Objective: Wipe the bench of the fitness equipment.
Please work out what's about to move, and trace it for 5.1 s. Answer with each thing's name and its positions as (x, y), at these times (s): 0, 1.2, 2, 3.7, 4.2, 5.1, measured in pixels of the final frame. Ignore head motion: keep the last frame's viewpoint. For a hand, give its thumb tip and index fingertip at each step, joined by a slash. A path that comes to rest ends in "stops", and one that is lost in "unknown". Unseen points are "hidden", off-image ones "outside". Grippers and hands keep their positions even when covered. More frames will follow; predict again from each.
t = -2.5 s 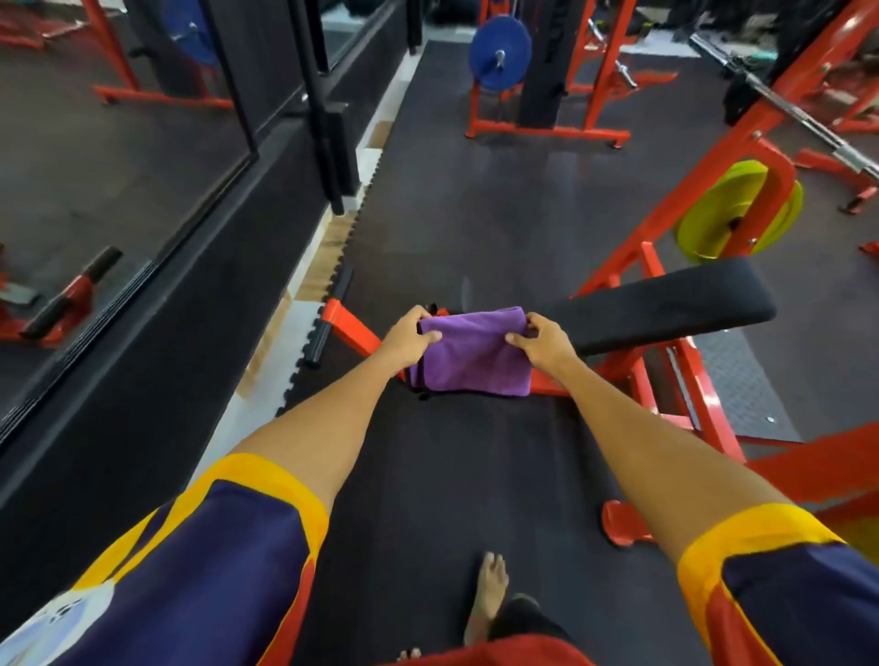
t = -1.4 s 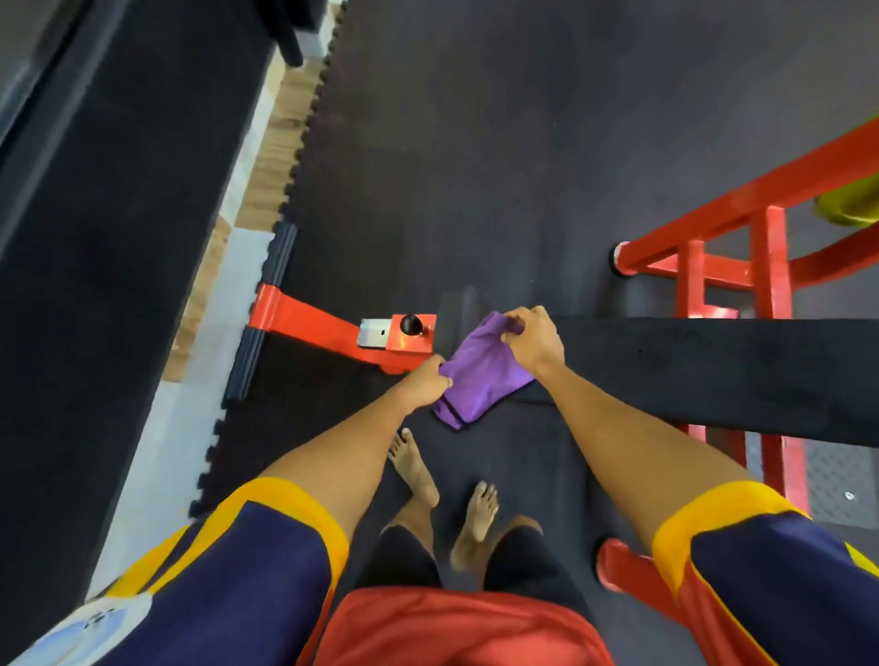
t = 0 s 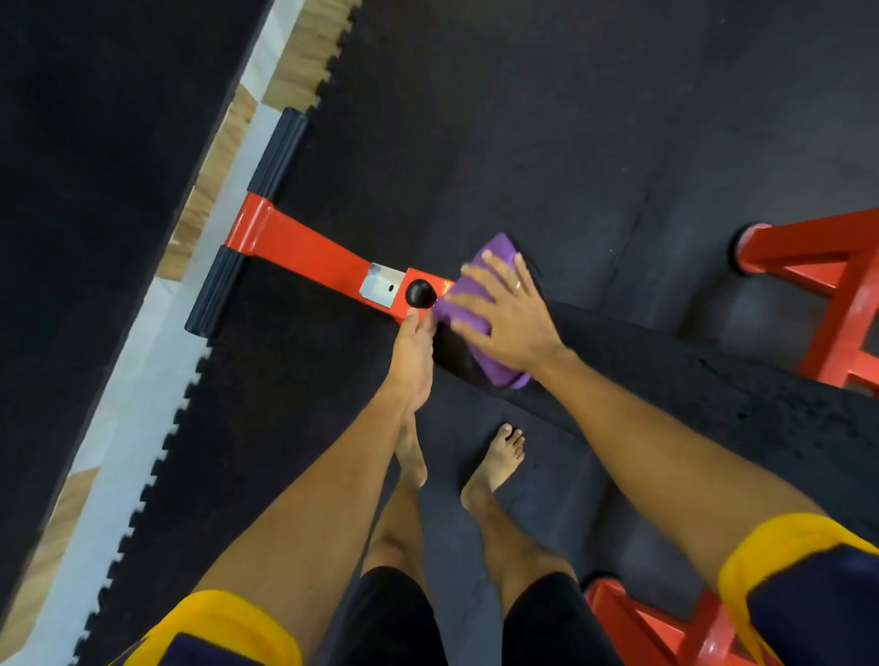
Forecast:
purple cleaning cloth: (492, 310) (504, 297) (525, 309) (500, 374) (512, 336) (534, 293)
left hand: (421, 313)/(449, 308) (498, 269)/(488, 258) (486, 267)/(493, 250) (489, 277)/(502, 249) (501, 280)/(504, 252) (501, 277)/(498, 250)
right hand: (458, 318)/(455, 293) (509, 244)/(505, 242) (539, 280)/(556, 282) (502, 335)/(524, 351) (519, 324)/(534, 316) (552, 257)/(532, 255)

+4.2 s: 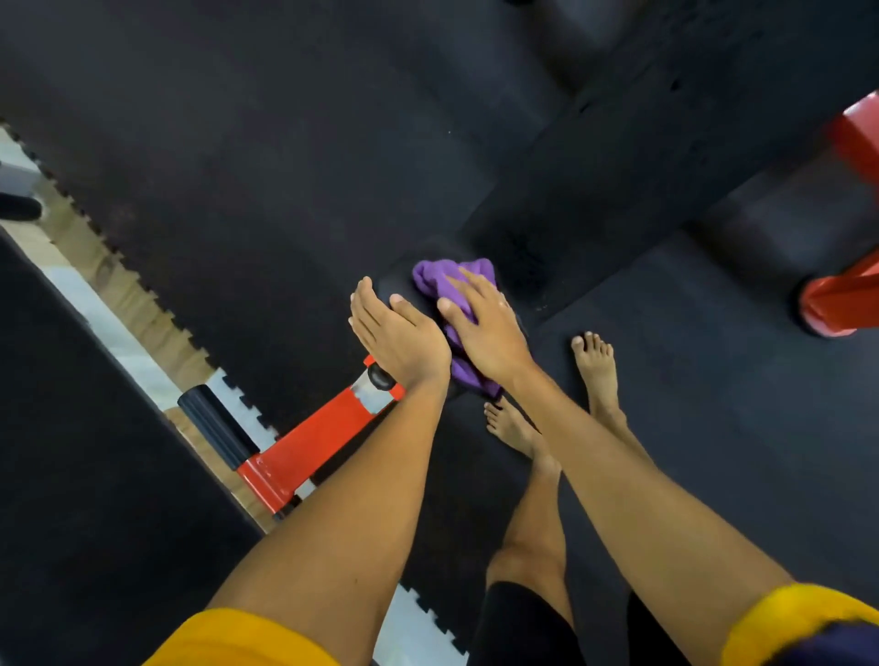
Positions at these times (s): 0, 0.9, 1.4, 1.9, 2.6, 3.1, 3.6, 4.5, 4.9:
purple cleaning cloth: (457, 313) (427, 266) (429, 264) (439, 254) (475, 281) (511, 304) (523, 317) (527, 312) (541, 259)
left hand: (390, 303)/(366, 284) (388, 301)/(363, 288) (388, 301)/(364, 289) (388, 302)/(363, 289) (434, 290)/(413, 259) (452, 287)/(427, 249) (456, 290)/(442, 254) (459, 289)/(444, 256) (476, 287)/(459, 269)
right hand: (446, 303)/(449, 277) (396, 234)/(389, 250) (385, 238)/(388, 253) (419, 213)/(422, 236) (454, 259)/(464, 241) (511, 269)/(510, 281) (533, 308)/(524, 315) (520, 297)/(524, 293) (529, 271)/(513, 233)

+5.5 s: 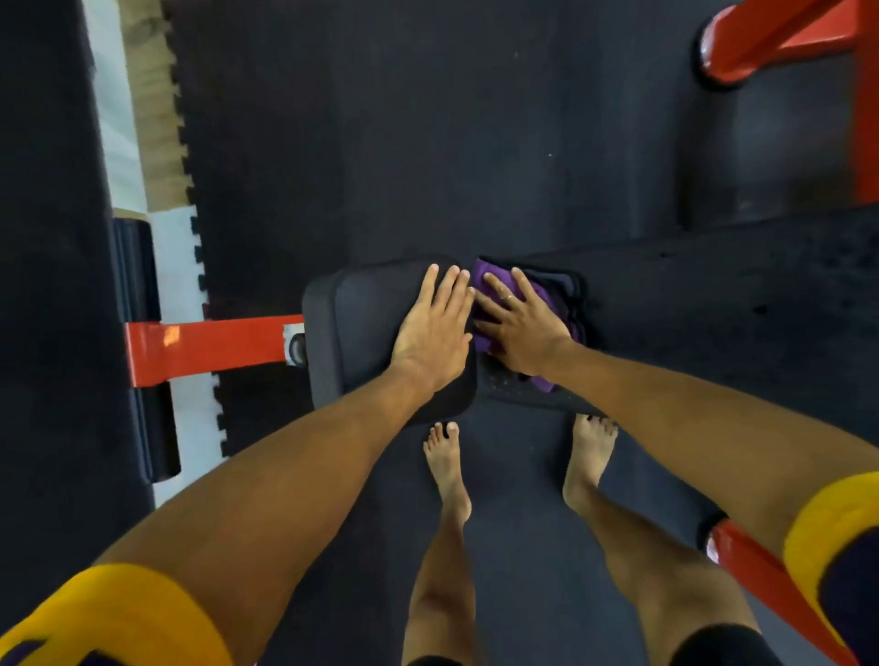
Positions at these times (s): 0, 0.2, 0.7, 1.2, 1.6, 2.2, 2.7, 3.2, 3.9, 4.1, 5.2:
purple cleaning cloth: (519, 316) (525, 283) (502, 282) (511, 279) (533, 279) (537, 330) (541, 394) (522, 386) (601, 370) (615, 383) (665, 282)
left hand: (473, 329)/(471, 278) (474, 327)/(472, 277) (473, 327)/(471, 276) (475, 326)/(473, 276) (474, 326)/(474, 275) (474, 326)/(474, 278) (469, 355)/(472, 307) (470, 367)/(474, 320) (471, 366)/(473, 319) (475, 361)/(474, 314) (543, 289)/(526, 250)
right hand: (483, 347)/(468, 312) (490, 293)/(482, 253) (471, 316)/(455, 282) (471, 297)/(466, 266) (511, 308)/(492, 273) (513, 372)/(494, 333) (531, 436)/(503, 401) (510, 413)/(472, 393) (579, 403)/(548, 361) (575, 434)/(549, 379) (608, 277)/(610, 229)

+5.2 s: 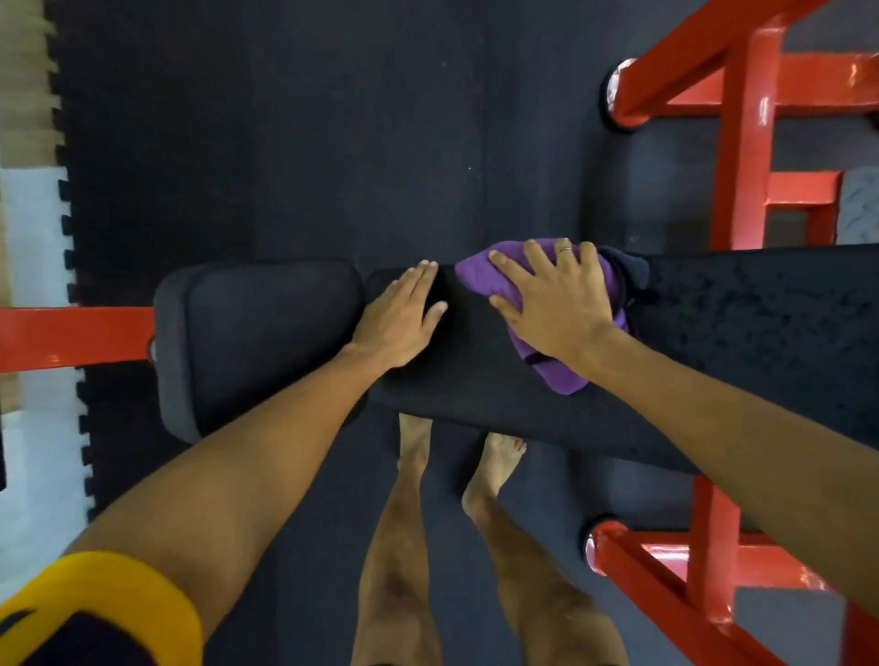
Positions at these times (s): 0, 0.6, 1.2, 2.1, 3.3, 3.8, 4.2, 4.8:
purple cleaning cloth: (547, 305) (553, 298) (544, 300) (564, 375) (536, 404) (579, 402) (630, 391) (662, 305)
left hand: (439, 302)/(427, 261) (446, 300)/(432, 267) (443, 303)/(426, 269) (456, 334)/(430, 299) (460, 357)/(435, 322) (494, 373)/(463, 340) (524, 374)/(502, 331) (557, 313)/(539, 275)
right hand: (496, 295)/(503, 249) (502, 278)/(524, 249) (491, 301)/(504, 249) (526, 404)/(532, 337) (525, 446)/(474, 416) (559, 440)/(532, 382) (600, 441)/(590, 370) (618, 316)/(614, 252)

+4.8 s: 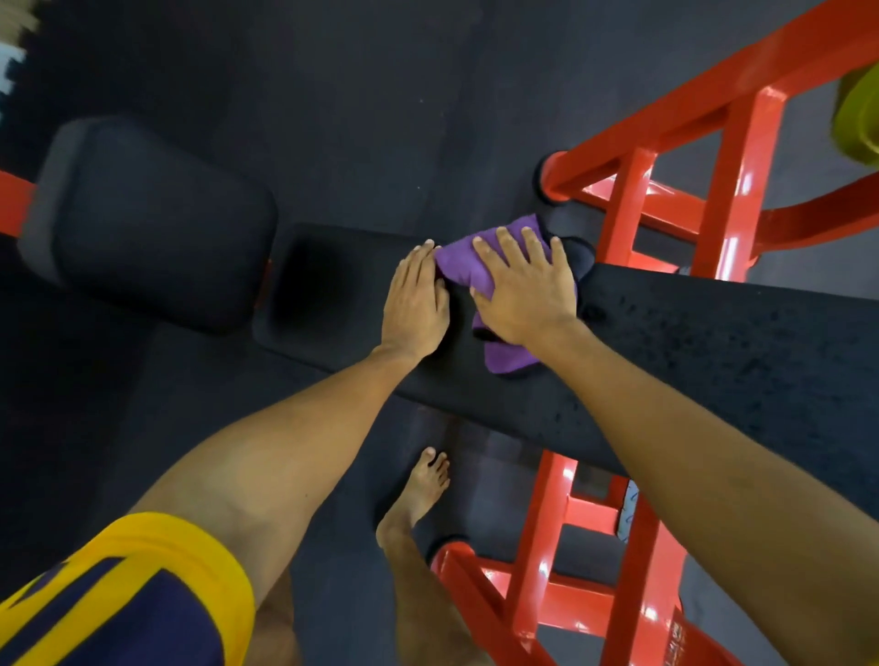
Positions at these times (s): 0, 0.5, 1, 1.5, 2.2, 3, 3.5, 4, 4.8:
purple cleaning cloth: (511, 288) (515, 281) (550, 291) (596, 315) (580, 399) (671, 449) (726, 366) (743, 331) (774, 317)
left hand: (435, 282)/(429, 248) (445, 269)/(435, 241) (444, 271)/(437, 240) (452, 275)/(441, 243) (497, 339)/(492, 296) (539, 335)/(534, 295) (563, 318)/(559, 276) (625, 276)/(618, 261) (622, 281)/(620, 265)
right hand: (475, 286)/(486, 238) (472, 261)/(496, 238) (507, 273)/(530, 233) (554, 334)/(591, 267) (532, 444)/(567, 375) (659, 499)/(659, 426) (688, 396)/(724, 331) (716, 300)/(745, 275) (713, 318)/(770, 271)

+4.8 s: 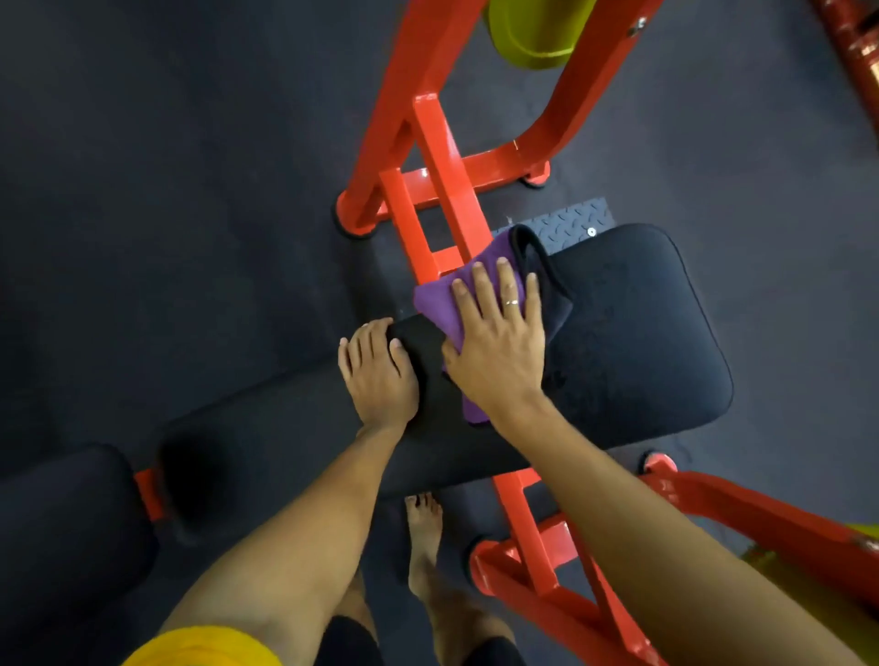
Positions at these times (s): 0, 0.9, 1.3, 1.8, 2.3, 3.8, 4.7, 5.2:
purple cleaning cloth: (488, 313) (615, 319) (595, 293) (638, 297) (679, 378) (654, 417) (552, 434) (546, 426)
left hand: (388, 343)/(386, 324) (488, 317)/(488, 271) (516, 301)/(511, 277) (515, 303)/(517, 263) (539, 308)/(559, 254) (576, 322)/(631, 281) (471, 332)/(469, 285) (501, 380)/(502, 365)
right hand: (451, 341)/(465, 282) (580, 340)/(619, 268) (554, 318)/(574, 255) (618, 271)/(681, 231) (670, 357)/(727, 333) (679, 389)/(740, 431) (504, 420)/(572, 407) (491, 453)/(530, 407)

